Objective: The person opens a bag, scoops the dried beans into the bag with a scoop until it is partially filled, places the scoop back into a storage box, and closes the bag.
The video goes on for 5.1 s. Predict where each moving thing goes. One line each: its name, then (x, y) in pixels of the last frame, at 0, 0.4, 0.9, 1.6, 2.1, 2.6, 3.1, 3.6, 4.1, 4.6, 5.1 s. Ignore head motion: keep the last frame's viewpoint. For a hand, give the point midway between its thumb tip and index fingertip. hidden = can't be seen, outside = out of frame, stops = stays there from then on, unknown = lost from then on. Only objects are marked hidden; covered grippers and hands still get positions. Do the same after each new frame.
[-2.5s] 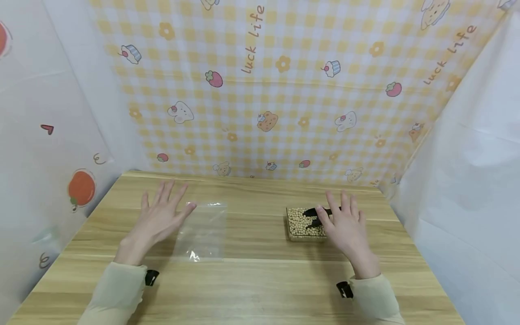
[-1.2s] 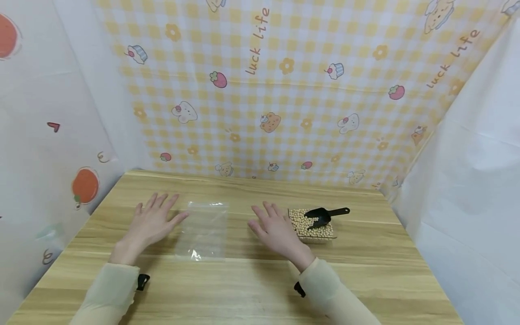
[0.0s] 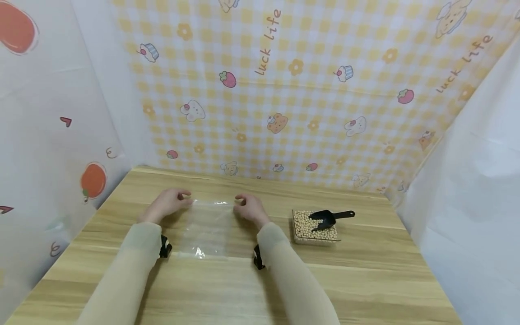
clear plastic zip bag: (207, 228) (207, 228) (206, 229) (208, 229) (214, 222) (225, 214) (233, 206) (243, 203) (246, 194) (243, 201) (240, 205)
left hand: (187, 198) (190, 200) (192, 203) (189, 201) (191, 192) (199, 183) (210, 177) (219, 174) (229, 176) (234, 182) (234, 184)
right hand: (231, 204) (227, 204) (226, 208) (227, 202) (230, 192) (243, 185) (255, 187) (260, 195) (259, 192) (248, 199) (244, 205)

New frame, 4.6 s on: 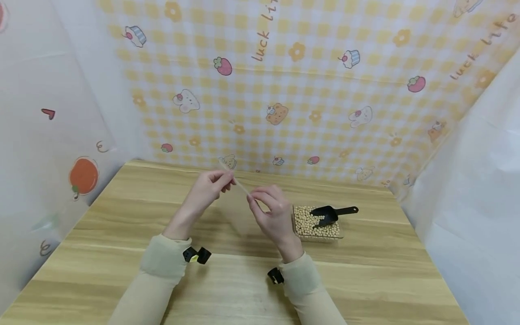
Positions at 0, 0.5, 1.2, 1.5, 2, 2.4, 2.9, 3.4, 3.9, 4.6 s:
clear plastic zip bag: (240, 200) (237, 205) (249, 207) (252, 206) (253, 208) (252, 206) (259, 209) (261, 198) stops
left hand: (231, 179) (231, 181) (251, 196) (253, 198) (249, 199) (244, 199) (255, 205) (249, 197) (243, 197) (250, 197)
right hand: (245, 197) (242, 204) (248, 201) (251, 204) (254, 202) (253, 202) (261, 202) (263, 195) (273, 196) (271, 200)

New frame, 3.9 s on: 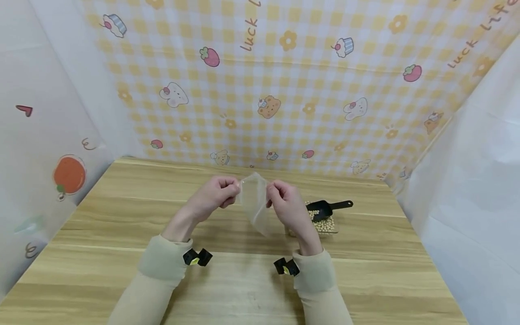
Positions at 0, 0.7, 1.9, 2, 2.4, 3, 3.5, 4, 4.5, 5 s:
left hand: (233, 195) (241, 195) (237, 197) (237, 197) (237, 201) (241, 202) (240, 190) (237, 191) (236, 197) (235, 197)
right hand: (265, 193) (263, 198) (250, 204) (248, 204) (262, 195) (255, 204) (252, 194) (261, 193) (258, 202) (257, 199)

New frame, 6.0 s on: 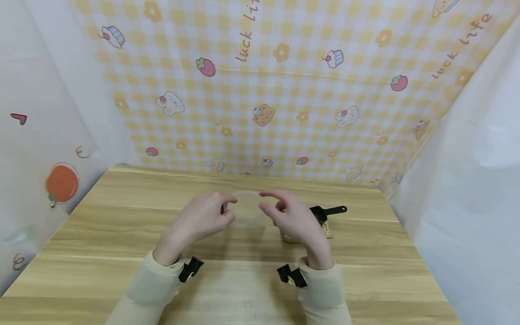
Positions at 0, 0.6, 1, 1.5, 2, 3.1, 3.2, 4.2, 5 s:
clear plastic zip bag: (247, 209) (250, 207) (253, 202) (253, 199) (254, 200) (250, 198) stops
left hand: (230, 209) (234, 206) (238, 203) (236, 201) (236, 202) (233, 199) stops
right hand: (257, 199) (322, 186) (343, 194) (339, 201) (331, 211) (334, 214) (335, 214) (341, 213) (341, 212)

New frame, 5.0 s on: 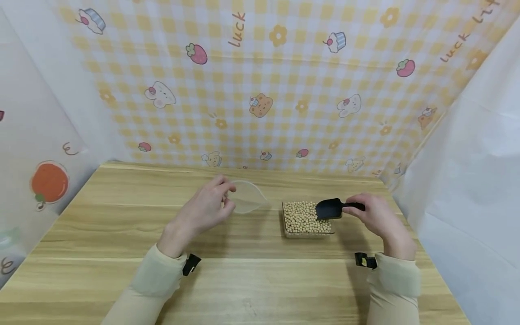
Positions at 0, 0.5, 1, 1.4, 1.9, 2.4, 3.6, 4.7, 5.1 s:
black plastic scoop: (333, 209) (325, 210) (320, 211) (315, 211) (316, 211) (321, 208) (316, 192) (282, 196) (281, 197)
left hand: (228, 198) (227, 198) (224, 198) (225, 197) (222, 196) (223, 197) (230, 208) (237, 204) (240, 204)
right hand: (343, 208) (333, 210) (328, 211) (321, 211) (323, 212) (333, 210) (330, 194) (297, 200) (294, 202)

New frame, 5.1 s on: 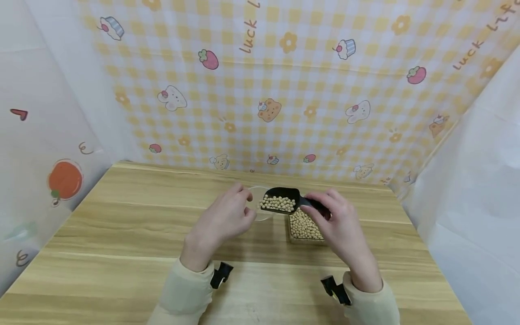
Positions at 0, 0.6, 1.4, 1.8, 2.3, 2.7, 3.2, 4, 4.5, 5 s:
black plastic scoop: (287, 200) (284, 203) (336, 209) (343, 221) (336, 219) (330, 218) (324, 218) (324, 218) (331, 212) (336, 199)
right hand: (300, 206) (293, 209) (351, 212) (351, 223) (345, 219) (338, 220) (332, 221) (334, 220) (343, 218) (349, 205)

